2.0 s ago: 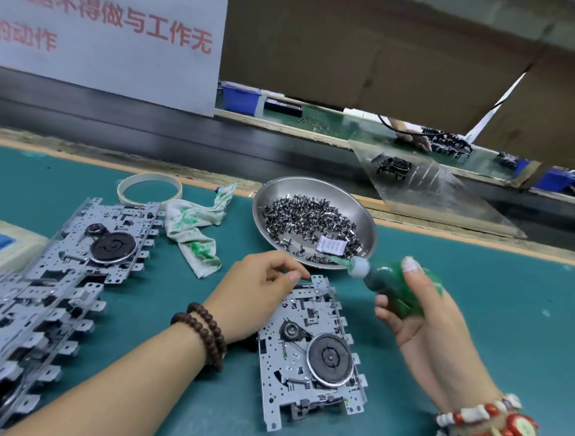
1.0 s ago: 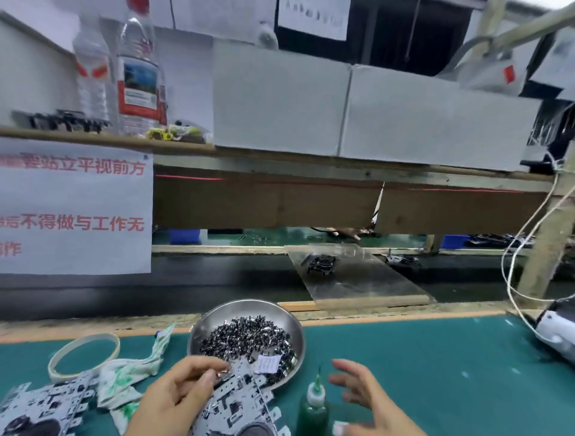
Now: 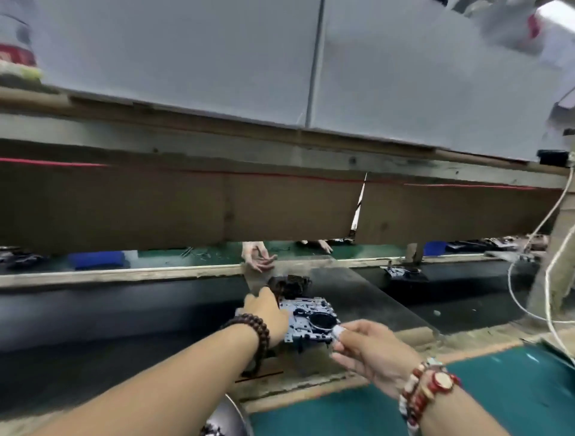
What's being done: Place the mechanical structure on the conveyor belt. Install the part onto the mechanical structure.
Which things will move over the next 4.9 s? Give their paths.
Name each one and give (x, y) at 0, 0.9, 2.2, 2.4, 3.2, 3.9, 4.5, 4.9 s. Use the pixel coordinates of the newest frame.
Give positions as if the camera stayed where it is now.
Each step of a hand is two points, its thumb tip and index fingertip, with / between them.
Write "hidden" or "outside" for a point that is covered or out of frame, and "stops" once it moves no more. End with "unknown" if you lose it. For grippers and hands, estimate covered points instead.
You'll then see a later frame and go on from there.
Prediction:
metal cassette mechanism with black flywheel: (305, 320) (306, 283) stops
left hand: (286, 304)/(273, 295) (177, 327)/(186, 312) outside outside unknown
right hand: (329, 331)/(333, 335) (287, 327)/(283, 330) outside outside outside outside outside outside

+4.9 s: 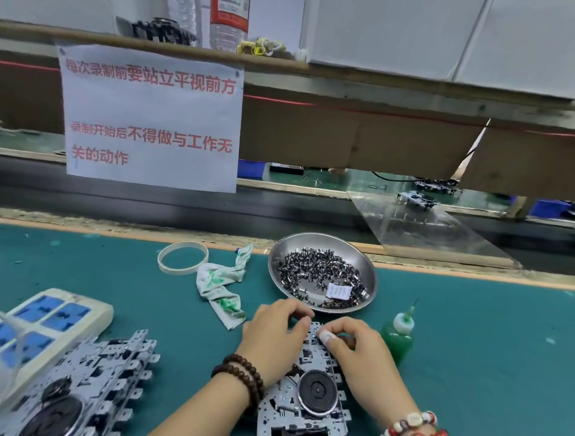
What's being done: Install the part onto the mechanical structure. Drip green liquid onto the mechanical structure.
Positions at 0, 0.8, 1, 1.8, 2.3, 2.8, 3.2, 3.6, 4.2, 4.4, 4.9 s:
green squeeze bottle: (396, 339) (396, 339) (396, 339) (396, 339) (396, 339) (396, 339) (390, 326) (374, 325) (362, 322) (375, 325) (381, 326)
left hand: (310, 308)/(319, 312) (316, 328)/(314, 334) (316, 327)/(314, 335) (312, 338)/(331, 346) (287, 309)/(291, 295) (302, 323)/(303, 333) (300, 320)/(291, 340) (300, 318)/(296, 337) (306, 325)/(306, 339) stops
right hand: (318, 328)/(316, 334) (315, 332)/(312, 334) (317, 339)/(312, 334) (318, 340)/(320, 326) (328, 331)/(326, 310) (384, 346)/(452, 304) (382, 317)/(375, 310) (390, 315)/(379, 319) (383, 324)/(370, 317) (389, 319)/(380, 322) (395, 316)/(388, 322)

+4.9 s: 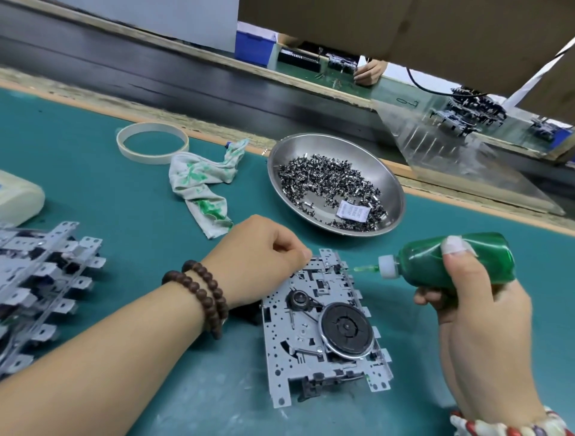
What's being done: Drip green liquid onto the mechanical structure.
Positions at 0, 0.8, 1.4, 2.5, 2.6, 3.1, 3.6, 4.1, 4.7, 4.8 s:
green squeeze bottle: (451, 262) (448, 261) (451, 261) (460, 261) (462, 262) (419, 277) (399, 284) (393, 284) (396, 284) (403, 282)
right hand: (455, 249)/(431, 256) (451, 248)/(435, 248) (447, 243)/(435, 250) (452, 236)/(441, 247) (454, 236)/(441, 250) (421, 255)/(394, 264) (410, 271)/(373, 264) (407, 271)/(368, 270) (404, 267)/(372, 272) (398, 255)/(382, 273)

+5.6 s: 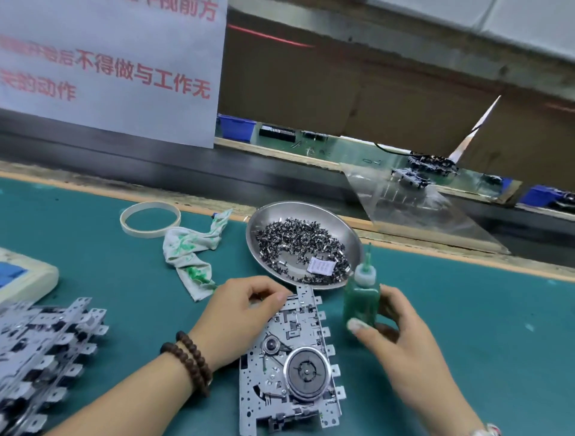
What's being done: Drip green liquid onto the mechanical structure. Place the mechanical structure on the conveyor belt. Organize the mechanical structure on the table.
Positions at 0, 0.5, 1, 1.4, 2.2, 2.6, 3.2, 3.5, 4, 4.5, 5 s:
green squeeze bottle: (362, 301) (367, 312) stops
metal cassette mechanism with black flywheel: (289, 364) (296, 357) (408, 348) (473, 222) (401, 192) stops
metal cassette mechanism with black flywheel: (38, 349) (38, 349) (38, 349) (38, 349) (38, 349) (38, 349) (38, 349) outside outside outside outside
metal cassette mechanism with black flywheel: hidden hidden hidden hidden hidden hidden hidden hidden outside outside (24, 414)
left hand: (288, 290)/(295, 299) (287, 288)/(296, 296) (406, 254)/(414, 275) (447, 210)/(433, 204) (378, 192)/(371, 178) (383, 187)/(389, 169) (183, 318)/(193, 259) (53, 435)/(97, 279) (58, 406)/(103, 276) (66, 409)/(122, 264) (73, 370)/(123, 237)
right hand: (342, 325)/(350, 298) (371, 337)/(391, 289) (421, 430)/(418, 392) (497, 246)/(496, 242) (408, 211)/(423, 210) (410, 197)/(413, 194) (236, 291)/(222, 293) (139, 341)/(146, 325) (99, 346)/(109, 333) (289, 253)/(283, 245) (284, 265)/(284, 265)

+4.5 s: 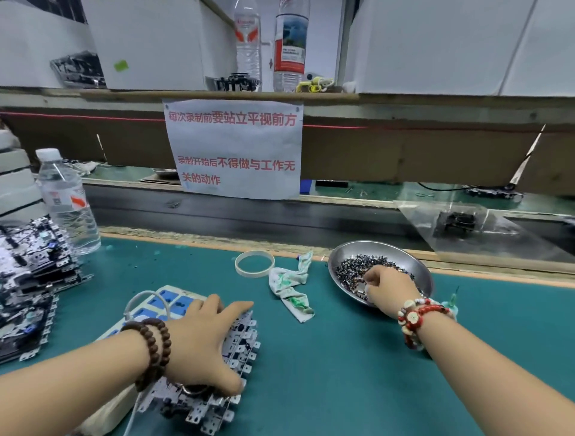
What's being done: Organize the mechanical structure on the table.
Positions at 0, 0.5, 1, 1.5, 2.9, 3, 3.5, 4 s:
metal cassette mechanism with black flywheel: (205, 364) (217, 351) (221, 353) (253, 336) (286, 342) (283, 343) (270, 333) (283, 345)
metal cassette mechanism with black flywheel: (205, 403) (232, 380) (232, 382) (274, 363) (292, 375) (290, 376) (295, 359) (294, 378)
left hand: (248, 384)/(259, 293) (259, 353)/(259, 275) (267, 363)/(265, 274) (297, 335)/(290, 264) (329, 353)/(311, 272) (329, 358)/(311, 277) (311, 333)/(304, 266) (327, 355)/(317, 280)
right hand: (367, 283)/(360, 277) (362, 293)/(363, 293) (365, 287)/(368, 291) (366, 286)/(359, 289) (333, 305)/(323, 306) (329, 308)/(319, 309) (321, 329)/(303, 321) (323, 329)/(309, 332)

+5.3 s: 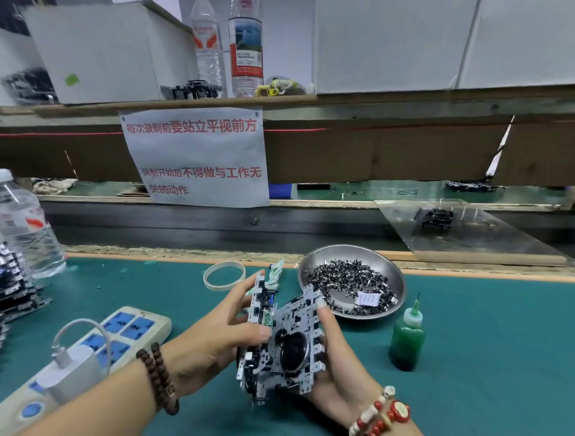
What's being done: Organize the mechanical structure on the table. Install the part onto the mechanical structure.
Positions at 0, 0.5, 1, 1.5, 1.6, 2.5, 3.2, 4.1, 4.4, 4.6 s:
metal cassette mechanism with black flywheel: (255, 334) (274, 357) (253, 348) (262, 338) (242, 310) (287, 357) (330, 402) (338, 407) (341, 409) (343, 410)
metal cassette mechanism with black flywheel: (295, 343) (299, 358) (293, 357) (302, 347) (298, 347) (227, 354) stops
left hand: (271, 345)/(274, 269) (314, 355)/(289, 276) (274, 345)/(286, 301) (284, 345)/(283, 280) (262, 316)/(259, 257) (321, 350)/(306, 291) (350, 363)/(328, 341) (323, 333)/(342, 338) stops
right hand: (314, 301)/(264, 315) (301, 309)/(274, 311) (305, 306)/(280, 321) (316, 305)/(304, 319) (319, 306)/(301, 318) (336, 327)/(322, 323) (371, 366)/(372, 371) (361, 354)/(359, 354) (354, 356)/(351, 358) (353, 356)/(350, 360)

